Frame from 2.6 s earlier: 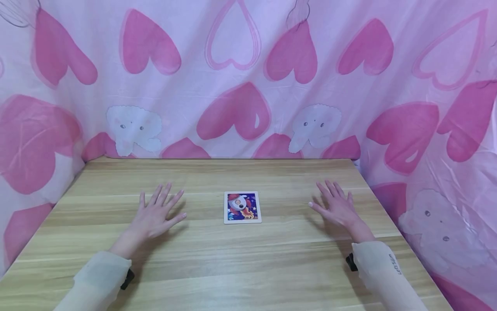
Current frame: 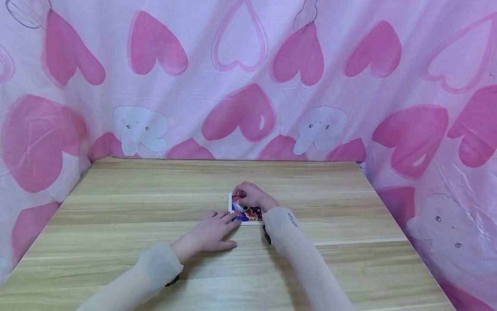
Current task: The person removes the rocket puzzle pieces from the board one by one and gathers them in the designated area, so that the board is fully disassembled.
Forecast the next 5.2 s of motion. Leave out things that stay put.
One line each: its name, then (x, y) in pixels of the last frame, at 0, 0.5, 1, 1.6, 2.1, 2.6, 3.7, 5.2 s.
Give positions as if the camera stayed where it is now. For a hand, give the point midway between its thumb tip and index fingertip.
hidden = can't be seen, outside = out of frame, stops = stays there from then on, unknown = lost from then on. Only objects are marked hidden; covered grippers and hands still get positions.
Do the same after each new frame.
red corner puzzle piece: (236, 199) (236, 199) (236, 199) (236, 198) (236, 198) (239, 196) (272, 201) hidden
right hand: (236, 200) (235, 201) (236, 200) (236, 202) (235, 202) (237, 196) (273, 198) (262, 198)

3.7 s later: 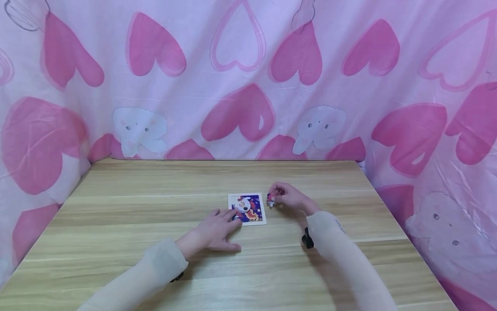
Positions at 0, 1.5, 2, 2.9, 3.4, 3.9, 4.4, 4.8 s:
white and purple edge puzzle piece: (246, 200) (246, 200) (246, 200) (245, 200) (245, 199) (245, 199) (249, 192) (256, 194)
left hand: (242, 237) (242, 237) (241, 237) (243, 231) (245, 227) stops
right hand: (272, 198) (261, 198) (245, 200) (244, 201) (245, 201) (244, 200) (248, 191) (258, 193)

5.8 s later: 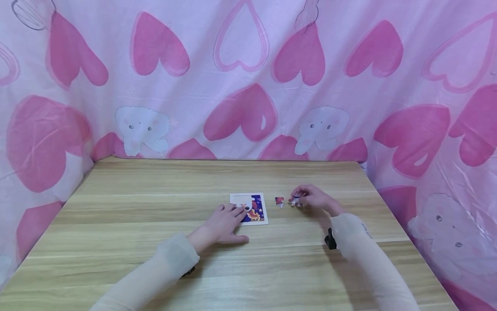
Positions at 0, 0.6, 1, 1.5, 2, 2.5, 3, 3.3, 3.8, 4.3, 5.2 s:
dark blue corner puzzle piece: (257, 200) (257, 200) (257, 200) (257, 200) (257, 200) (257, 200) (257, 200) (257, 200) (257, 197) (257, 197) (277, 194)
right hand: (296, 199) (296, 201) (297, 201) (280, 195) (258, 198) (254, 200) (253, 201) (254, 200) (255, 199) (255, 198) (277, 193)

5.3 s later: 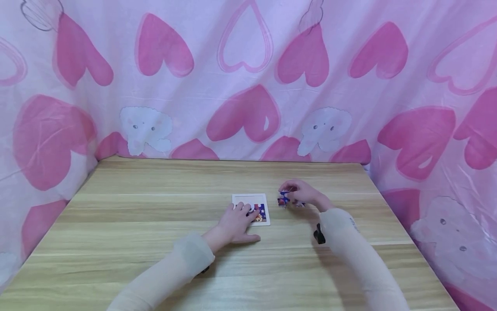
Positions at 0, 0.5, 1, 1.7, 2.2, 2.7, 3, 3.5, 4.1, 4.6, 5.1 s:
dark blue corner puzzle piece: (285, 197) (312, 201) (319, 202) stops
white and blue edge puzzle piece: hidden hidden hidden hidden hidden (241, 208) (241, 208) (241, 208) (241, 208) (242, 207) (253, 202)
left hand: (261, 226) (261, 226) (260, 227) (260, 226) (254, 228) (251, 232) (249, 234) stops
right hand: (285, 194) (313, 198) (319, 199) (316, 195) (283, 194) (253, 201) (248, 202) (245, 207) (245, 209) (246, 206) (258, 201)

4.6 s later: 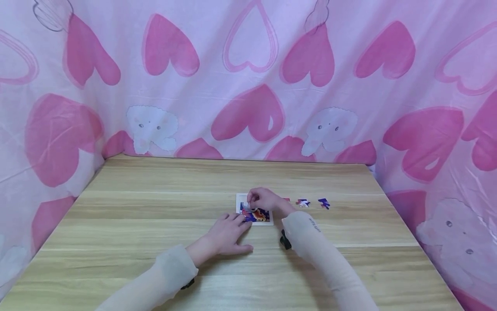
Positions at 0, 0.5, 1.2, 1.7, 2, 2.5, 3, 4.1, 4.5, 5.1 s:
white and blue edge puzzle piece: (245, 206) (256, 201) (289, 214) stops
right hand: (250, 205) (261, 200) (293, 214) (294, 215) (295, 214) (294, 214) (268, 208) (255, 206) (257, 205) (258, 203)

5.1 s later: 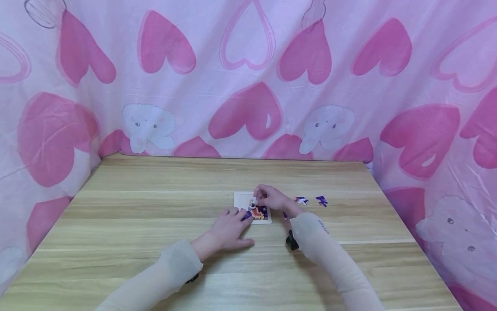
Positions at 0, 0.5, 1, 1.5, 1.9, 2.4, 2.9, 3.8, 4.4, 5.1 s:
center puzzle piece with rocket window: (254, 204) (259, 205) (283, 213) (308, 215) (308, 215) (305, 214) (305, 216) hidden hidden hidden
right hand: (256, 201) (262, 201) (286, 208) (312, 210) (312, 211) (309, 210) (301, 207) (264, 205) stops

